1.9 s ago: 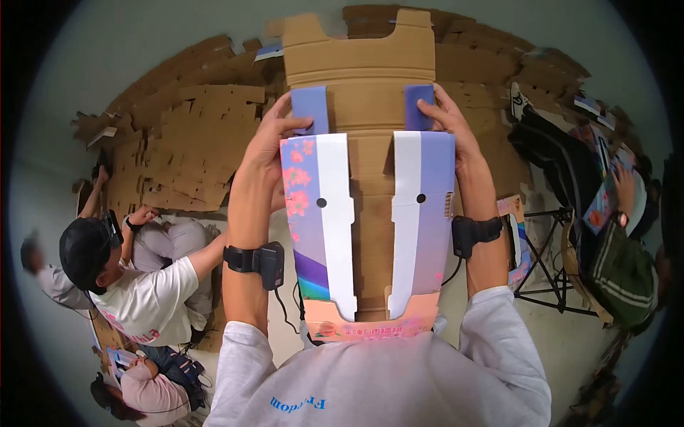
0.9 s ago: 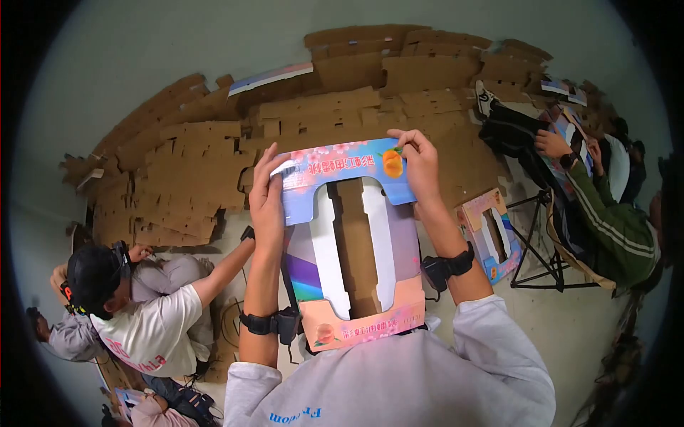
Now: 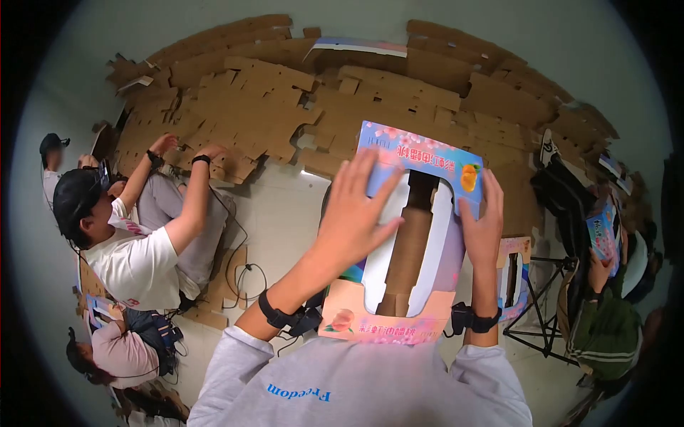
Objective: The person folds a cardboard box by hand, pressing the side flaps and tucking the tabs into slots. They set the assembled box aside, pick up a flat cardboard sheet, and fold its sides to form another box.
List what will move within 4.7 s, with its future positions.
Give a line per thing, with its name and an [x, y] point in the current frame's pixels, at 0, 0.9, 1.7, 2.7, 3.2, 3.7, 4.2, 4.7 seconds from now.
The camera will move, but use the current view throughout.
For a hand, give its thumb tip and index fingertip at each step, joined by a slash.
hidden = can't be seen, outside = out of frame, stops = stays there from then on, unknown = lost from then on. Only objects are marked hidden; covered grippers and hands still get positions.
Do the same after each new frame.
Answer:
colorful peach-print cardboard box: [404, 235] [403, 236] [488, 259] [523, 279] stops
die-cut cardboard box sheet with printed side: [369, 112] [369, 112] [369, 112] [369, 112] [369, 112] [391, 103] [393, 82] [461, 140]
left hand: [392, 215]/[398, 164] [356, 220]/[365, 193] [349, 266]/[360, 248] [348, 290]/[348, 281] [353, 298]/[347, 284] [342, 294]/[349, 282] [347, 293]/[354, 285] [376, 274]/[382, 258]
right hand: [459, 202]/[487, 170] [447, 221]/[473, 197] [521, 285]/[512, 276] [485, 220]/[492, 213] [432, 201]/[437, 201] [429, 195]/[428, 197] [464, 162]/[459, 161] [494, 256]/[491, 241]

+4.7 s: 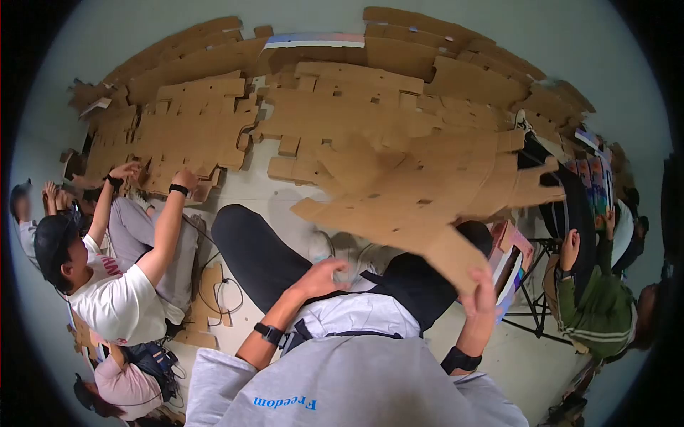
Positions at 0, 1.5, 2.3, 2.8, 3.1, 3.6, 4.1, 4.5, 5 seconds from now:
die-cut cardboard box sheet with printed side: [427, 192] [315, 167] [420, 204] [434, 232] [422, 245] [457, 237] [403, 204] [390, 196] [388, 198]
left hand: [349, 288]/[353, 270] [217, 242]/[199, 207] [279, 284]/[279, 251] [316, 301]/[320, 269] [305, 298]/[319, 280] [320, 292]/[305, 273] [315, 275]/[319, 268] [264, 278]/[253, 247] [261, 270]/[257, 224]
right hand: [472, 267]/[468, 249] [374, 241]/[376, 230] [418, 278]/[431, 260] [410, 278]/[411, 275] [421, 284]/[420, 280] [474, 281]/[473, 258] [431, 292]/[437, 291] [438, 251]/[469, 214] [424, 254]/[448, 220]

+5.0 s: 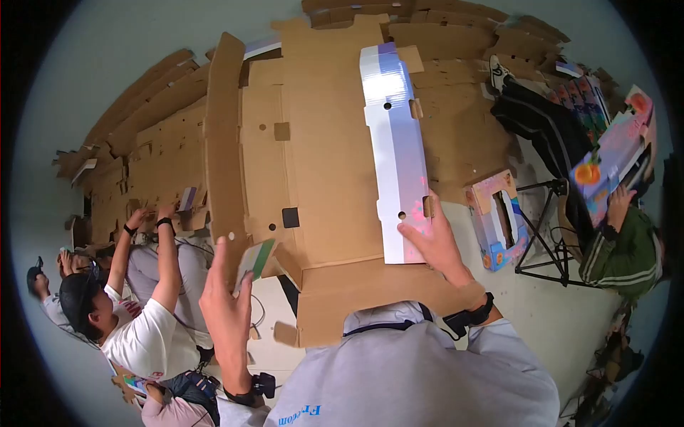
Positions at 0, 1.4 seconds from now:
left hand: [239, 277]/[219, 236] [364, 256]/[390, 231]
right hand: [401, 227]/[421, 185] [417, 199]/[413, 177]

